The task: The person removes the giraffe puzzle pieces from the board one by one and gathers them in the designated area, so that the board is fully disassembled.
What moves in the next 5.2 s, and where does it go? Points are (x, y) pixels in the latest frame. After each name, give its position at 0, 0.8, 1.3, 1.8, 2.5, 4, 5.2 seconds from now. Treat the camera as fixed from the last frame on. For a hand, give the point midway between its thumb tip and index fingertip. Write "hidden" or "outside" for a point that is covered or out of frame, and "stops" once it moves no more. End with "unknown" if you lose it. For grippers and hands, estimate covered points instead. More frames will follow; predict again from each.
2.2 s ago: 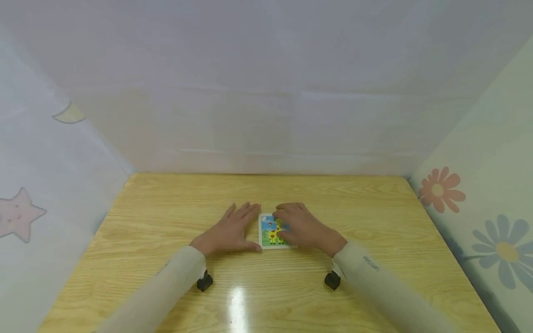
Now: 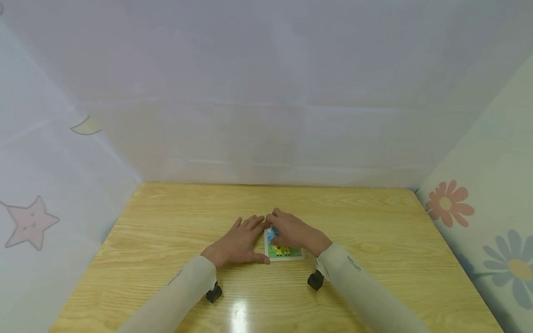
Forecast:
blue sky puzzle piece with white cloud: (272, 230) (311, 225) stops
giraffe head puzzle piece: (283, 231) (283, 231) (283, 231) (283, 231) (281, 230) (321, 224) hidden
right hand: (261, 235) (303, 221) (297, 218) (275, 231) (269, 236) (315, 222) (280, 235)

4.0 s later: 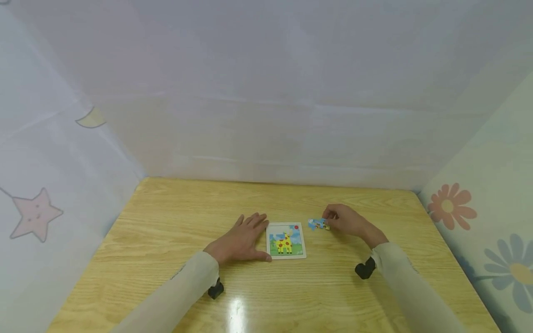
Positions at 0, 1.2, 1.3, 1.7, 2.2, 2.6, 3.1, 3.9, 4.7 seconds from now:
sky puzzle piece with red sun: (296, 228) (295, 228) (295, 229) (295, 229) (295, 228) (299, 226) (333, 219) (339, 225) (341, 225)
right hand: (317, 221) (282, 233) (282, 234) (284, 236) (284, 234) (291, 227) (320, 219) (326, 218) (272, 238)

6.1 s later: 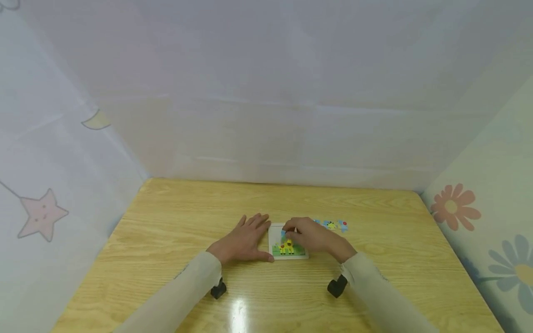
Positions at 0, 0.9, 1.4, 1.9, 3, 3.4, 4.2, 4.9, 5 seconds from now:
blue-green puzzle piece with giraffe rump: (285, 235) (316, 239) (317, 241) hidden hidden hidden hidden hidden hidden
right hand: (278, 236) (309, 236) (299, 232) (279, 239) (279, 234) stops

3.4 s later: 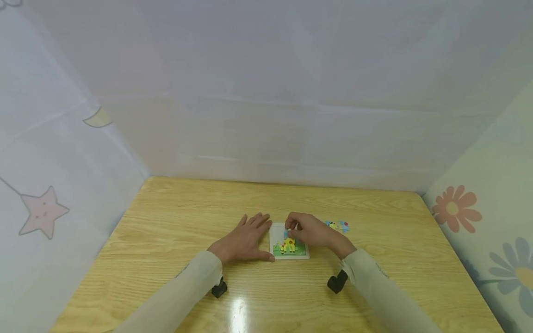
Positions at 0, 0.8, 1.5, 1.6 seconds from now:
left hand: (267, 239) (270, 249) (273, 254) (274, 254)

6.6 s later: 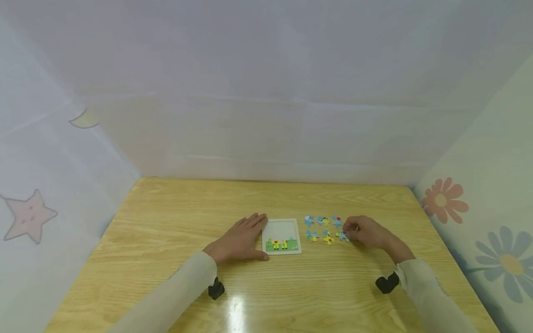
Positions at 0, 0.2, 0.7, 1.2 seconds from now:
right hand: (338, 233) (336, 233) (311, 230) (274, 240)

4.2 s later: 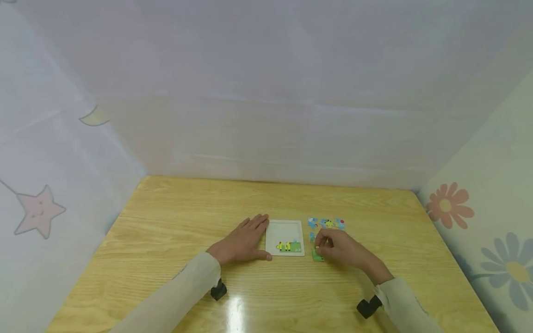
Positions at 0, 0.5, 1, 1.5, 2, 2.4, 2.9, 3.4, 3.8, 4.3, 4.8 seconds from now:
giraffe legs puzzle piece: (284, 247) (284, 247) (284, 247) (284, 247) (284, 246) (281, 247) (296, 238) (324, 243) (333, 254) stops
right hand: (310, 251) (307, 248) (287, 245) (280, 249) (281, 249) (280, 245) (293, 236) (321, 241) (329, 250) (328, 244) (309, 240)

